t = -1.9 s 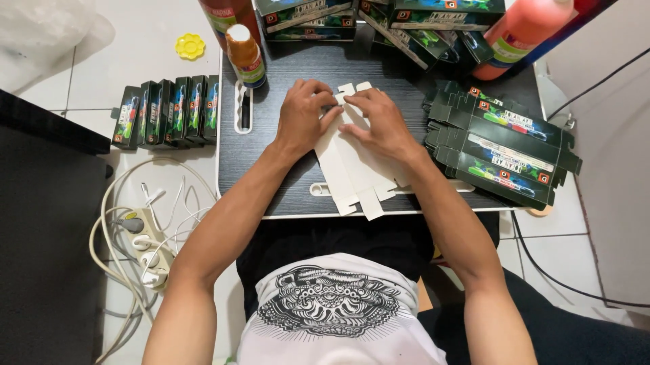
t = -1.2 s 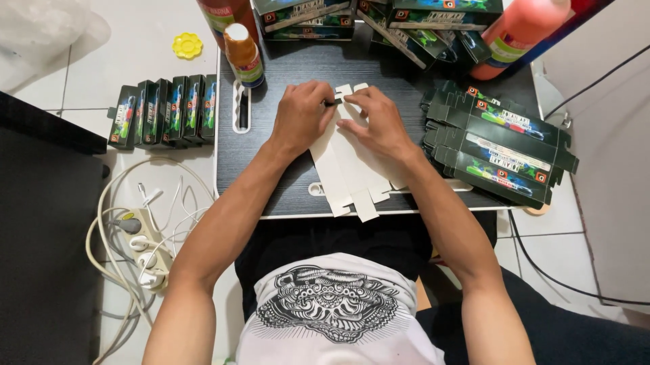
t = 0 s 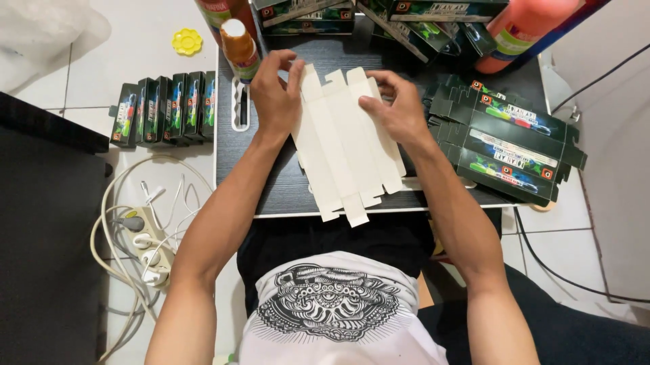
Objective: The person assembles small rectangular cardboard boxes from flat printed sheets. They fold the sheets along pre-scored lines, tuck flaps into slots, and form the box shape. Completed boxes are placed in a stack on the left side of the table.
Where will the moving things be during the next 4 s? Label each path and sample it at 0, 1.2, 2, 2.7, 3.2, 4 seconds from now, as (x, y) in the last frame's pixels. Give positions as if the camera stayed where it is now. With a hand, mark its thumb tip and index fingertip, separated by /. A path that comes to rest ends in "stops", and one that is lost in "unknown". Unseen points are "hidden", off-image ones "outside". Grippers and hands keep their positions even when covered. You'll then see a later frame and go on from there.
printed cardboard box blank with white inside: (343, 142) (340, 153) (340, 149) (332, 151) stops
left hand: (300, 60)/(295, 59) (341, 106)/(327, 101) (334, 112)/(330, 97) (324, 99)/(331, 76) (330, 98)/(339, 89) (337, 108)/(341, 104)
right hand: (359, 100)/(363, 76) (343, 116)/(341, 88) (347, 107)/(348, 87) (356, 100)/(355, 85) (359, 100)/(353, 88) (357, 115)/(347, 102)

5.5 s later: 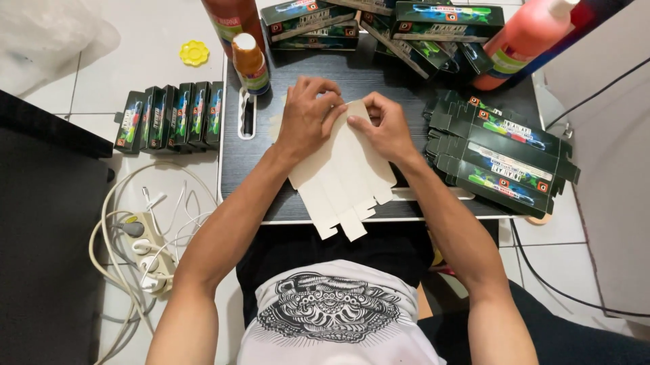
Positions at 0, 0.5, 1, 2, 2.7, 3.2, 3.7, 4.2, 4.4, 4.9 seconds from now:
printed cardboard box blank with white inside: (337, 164) (346, 169) (350, 160) (355, 175) (358, 156) (357, 159) (360, 163) (361, 156) stops
left hand: (346, 104)/(339, 108) (344, 104)/(347, 99) (348, 106)/(340, 102) (346, 122)/(336, 123) (336, 103)/(330, 92) (335, 111)/(331, 116) (345, 114)/(340, 114) (337, 99)/(339, 82) (341, 103)/(335, 98) (342, 98)/(339, 97)
right hand: (347, 118)/(353, 111) (350, 113)/(357, 109) (364, 102)/(371, 102) (352, 119)/(363, 111) (365, 110)/(373, 100) (362, 111)/(372, 102) (353, 110)/(354, 113) (361, 105)/(365, 106) (363, 101)/(368, 105) (363, 98)/(366, 100)

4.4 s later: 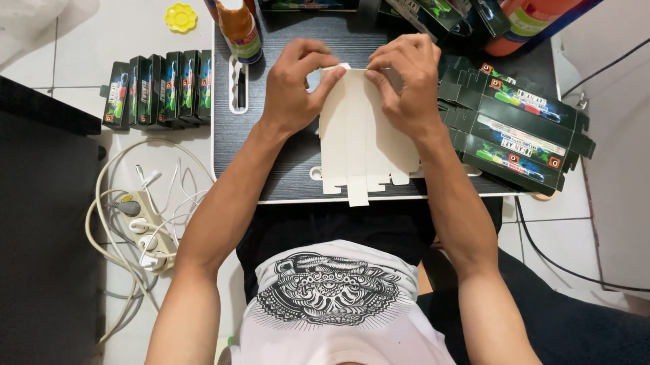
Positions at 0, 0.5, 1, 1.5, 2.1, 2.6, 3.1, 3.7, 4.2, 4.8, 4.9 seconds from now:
printed cardboard box blank with white inside: (366, 128) (363, 124) (357, 132) (359, 139) (358, 141) (384, 82) (376, 106) (337, 103) (330, 115) (331, 122) (332, 121)
left hand: (342, 69)/(336, 63) (343, 63)/(339, 62) (347, 76)/(347, 43) (351, 70)/(349, 64) (345, 69)/(343, 61) (309, 43)/(318, 48) (322, 56)/(317, 48) (364, 50)/(360, 31) (362, 55)/(357, 55) (363, 60)/(356, 66) (362, 57)/(355, 61)
right hand: (366, 67)/(372, 71) (366, 64)/(369, 66) (360, 69)/(366, 50) (358, 74)/(361, 68) (356, 76)/(362, 69) (460, 27)/(469, 29) (518, 21)/(428, 38) (371, 75)/(377, 51) (367, 69)/(376, 63) (370, 65)/(374, 67) (371, 61)/(375, 63)

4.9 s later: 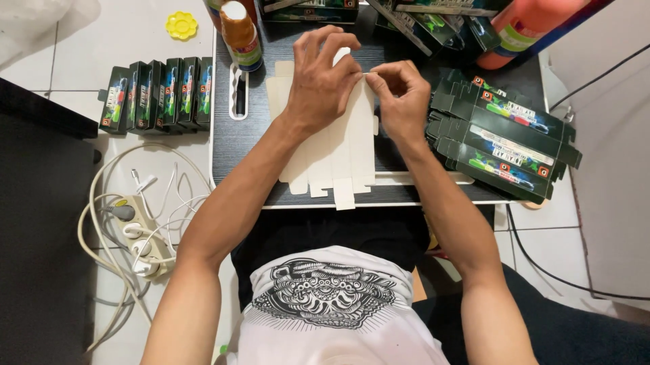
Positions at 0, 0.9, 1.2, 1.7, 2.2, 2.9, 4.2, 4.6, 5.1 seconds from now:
printed cardboard box blank with white inside: (329, 130) (347, 130) (347, 133) (349, 133) (353, 127) stops
left hand: (359, 69)/(352, 73) (358, 79)/(349, 70) (353, 83)/(347, 81) (356, 72)/(347, 81) (353, 70)/(353, 56) (356, 64)/(355, 62) (357, 64)/(353, 50) (350, 76)/(349, 70) (351, 86)/(344, 78)
right hand: (367, 73)/(371, 74) (379, 70)/(383, 61) (380, 68)/(380, 61) (361, 77)/(364, 81) (368, 71)/(384, 52) (376, 73)/(381, 65) (368, 76)/(371, 72) (380, 68)/(387, 69) (375, 71)/(381, 69)

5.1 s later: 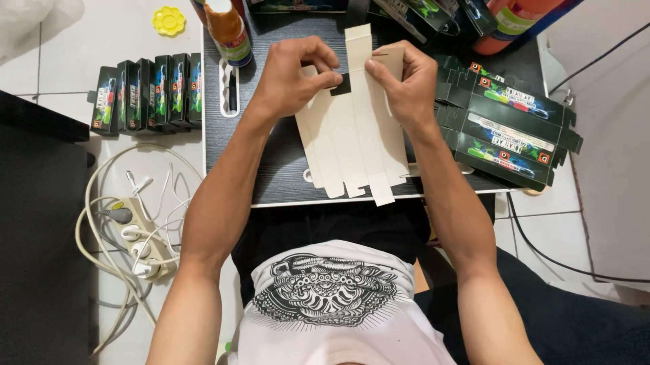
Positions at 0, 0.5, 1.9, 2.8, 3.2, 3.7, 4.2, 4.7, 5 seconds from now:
printed cardboard box blank with white inside: (351, 122) (352, 119) (355, 114) (350, 114) (350, 98) (363, 90) (350, 69) (355, 80) (361, 78)
left hand: (343, 78)/(335, 69) (338, 52)/(334, 36) (338, 70)/(337, 39) (340, 63)/(330, 29) (334, 63)/(335, 64) (371, 73)/(341, 42) (344, 71)/(351, 54) (376, 87)/(376, 64) (356, 67)/(356, 41)
right hand: (367, 61)/(374, 59) (373, 56)/(380, 56) (382, 52)/(390, 52) (379, 54)/(388, 54) (399, 43)/(405, 37) (387, 42)/(387, 32) (388, 30)/(358, 23) (360, 48)/(373, 26) (371, 43)/(380, 23)

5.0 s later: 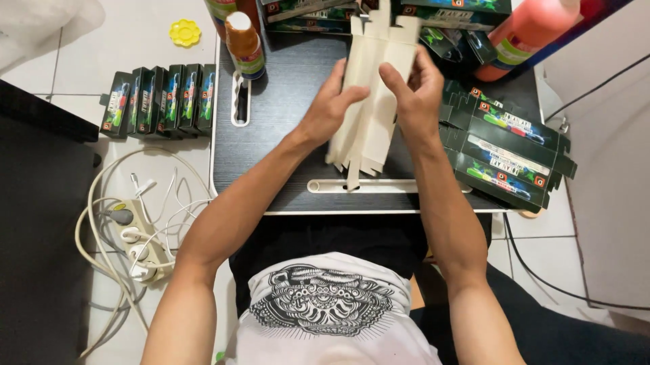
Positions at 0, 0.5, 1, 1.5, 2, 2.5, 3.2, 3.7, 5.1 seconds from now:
printed cardboard box blank with white inside: (371, 96) (374, 108) (371, 114) (369, 86) (366, 97) (365, 93) (360, 95) (357, 94) (364, 80)
left hand: (367, 86)/(368, 62) (375, 109)/(380, 59) (373, 110)/(375, 63) (371, 138)/(362, 90) (377, 126)/(359, 77) (370, 118)/(351, 65) (346, 102)/(347, 69) (345, 105)/(341, 69) (360, 100)/(347, 62)
right hand: (382, 65)/(391, 47) (374, 67)/(407, 55) (388, 67)/(390, 62) (394, 71)/(398, 71) (374, 90)/(385, 78) (396, 78)/(387, 80) (386, 95)/(378, 85) (388, 91)/(379, 85) (392, 93)/(393, 80)

